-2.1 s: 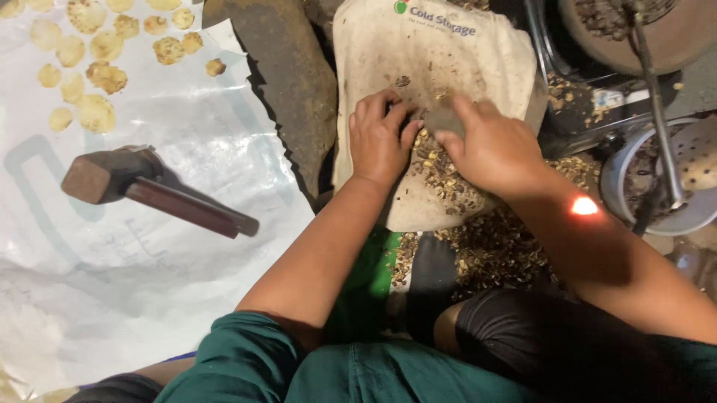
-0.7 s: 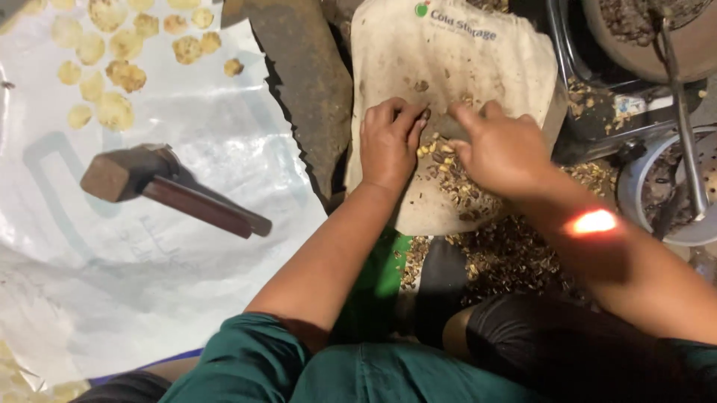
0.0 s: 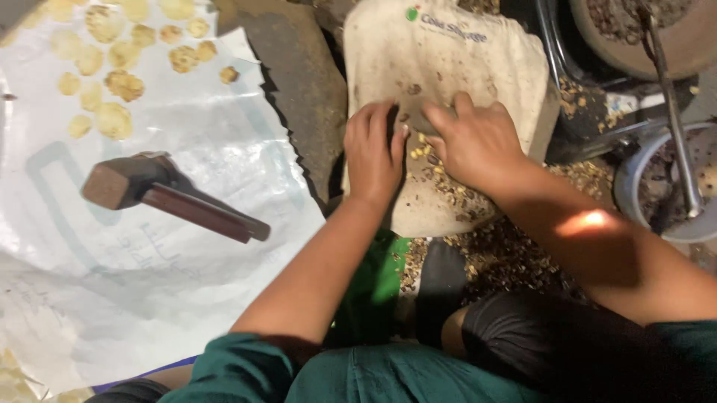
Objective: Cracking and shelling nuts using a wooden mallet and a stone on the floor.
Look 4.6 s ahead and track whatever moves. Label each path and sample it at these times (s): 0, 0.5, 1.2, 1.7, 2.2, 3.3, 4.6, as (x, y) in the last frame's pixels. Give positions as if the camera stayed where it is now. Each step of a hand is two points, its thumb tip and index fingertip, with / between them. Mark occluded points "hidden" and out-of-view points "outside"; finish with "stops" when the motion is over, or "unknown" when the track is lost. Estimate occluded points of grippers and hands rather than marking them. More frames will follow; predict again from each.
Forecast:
round grey stone: (422, 116) (408, 104) (400, 117) (426, 120) (480, 119) stops
left hand: (403, 131)/(390, 102) (373, 149)/(379, 132) (394, 162)/(377, 125) (389, 176)/(382, 152) (397, 134)/(397, 126) (415, 162)/(413, 155) (415, 147)/(412, 148)
right hand: (433, 138)/(432, 104) (410, 113)/(413, 82) (404, 130)/(397, 93) (432, 134)/(431, 101) (448, 153)/(446, 156) (425, 162)/(425, 162) (439, 170)/(436, 169)

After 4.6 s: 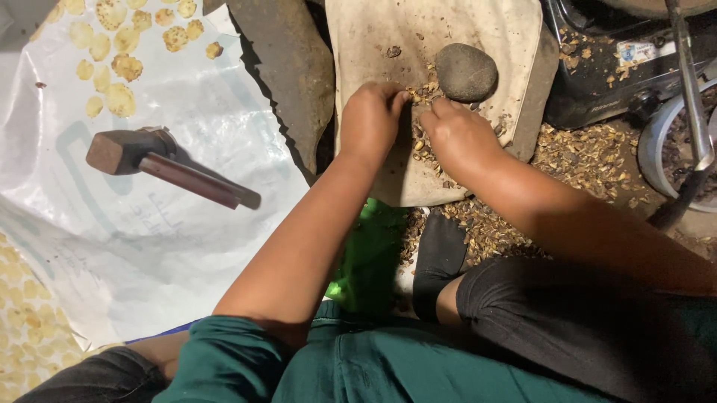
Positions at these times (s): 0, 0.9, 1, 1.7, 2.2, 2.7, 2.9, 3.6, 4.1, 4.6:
mallet with dark wooden handle: (148, 160) (148, 160) (148, 160) (148, 160) (148, 160) (148, 160) (148, 160) (144, 158) (75, 108) (127, 112)
handful of yellow nut kernels: hidden hidden hidden hidden (387, 142) (368, 148) hidden hidden hidden hidden
left hand: (402, 98)/(401, 99) (354, 113)/(357, 111) (363, 116)/(368, 118) (380, 122)/(386, 122) (378, 113)/(415, 101) (375, 122)/(404, 105) (151, 71)/(194, 72) (132, 139)/(129, 129) (127, 132)/(125, 132) (125, 133)/(122, 132)
right hand: (429, 124)/(427, 123) (459, 158)/(455, 155) (448, 154)/(450, 149) (426, 100)/(419, 90) (420, 93)/(404, 84) (502, 50)/(498, 26) outside (159, 172)/(182, 159) (105, 131)/(128, 125) (141, 126)/(162, 106)

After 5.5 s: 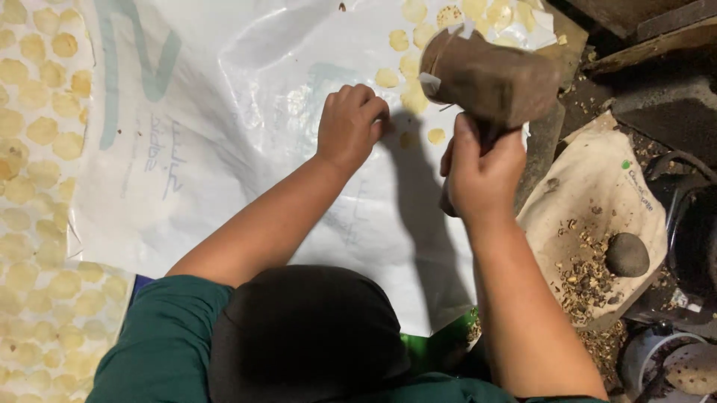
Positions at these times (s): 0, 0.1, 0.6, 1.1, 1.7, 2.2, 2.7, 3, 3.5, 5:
mallet with dark wooden handle: (487, 98) (444, 117) (469, 77) (415, 84) (392, 67) (390, 86) (389, 91) (393, 78) (420, 28) (384, 89)
left hand: (384, 124)/(381, 116) (374, 125)/(371, 114) (369, 105)/(379, 94) (332, 114)/(345, 101) (333, 95)/(335, 65) (339, 116)/(337, 112) (332, 112)/(333, 107) (330, 111)/(329, 106) (345, 104)/(343, 98) (350, 136)/(353, 132)
right hand: (464, 118)/(469, 130) (424, 140)/(440, 138) (445, 104)/(457, 109) (403, 103)/(426, 111) (389, 99)/(408, 73) (382, 107)/(404, 109) (384, 121)/(407, 113) (383, 101)/(410, 110) (404, 66)/(413, 54) (373, 117)/(399, 122)

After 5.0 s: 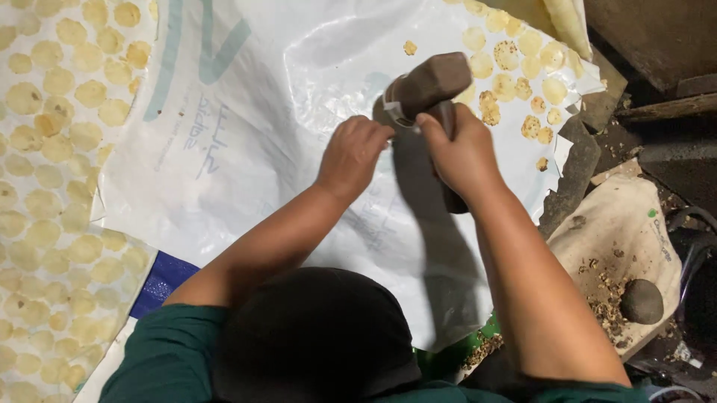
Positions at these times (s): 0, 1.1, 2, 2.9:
mallet with dark wooden handle: (432, 98) (459, 112) (417, 136) (415, 138)
left hand: (386, 138)/(390, 134) (388, 140)/(393, 128) (359, 131)/(360, 129) (360, 115)/(370, 99)
right hand: (416, 123)/(437, 132) (479, 124)/(486, 131) (407, 158)/(430, 155) (410, 161)/(431, 153)

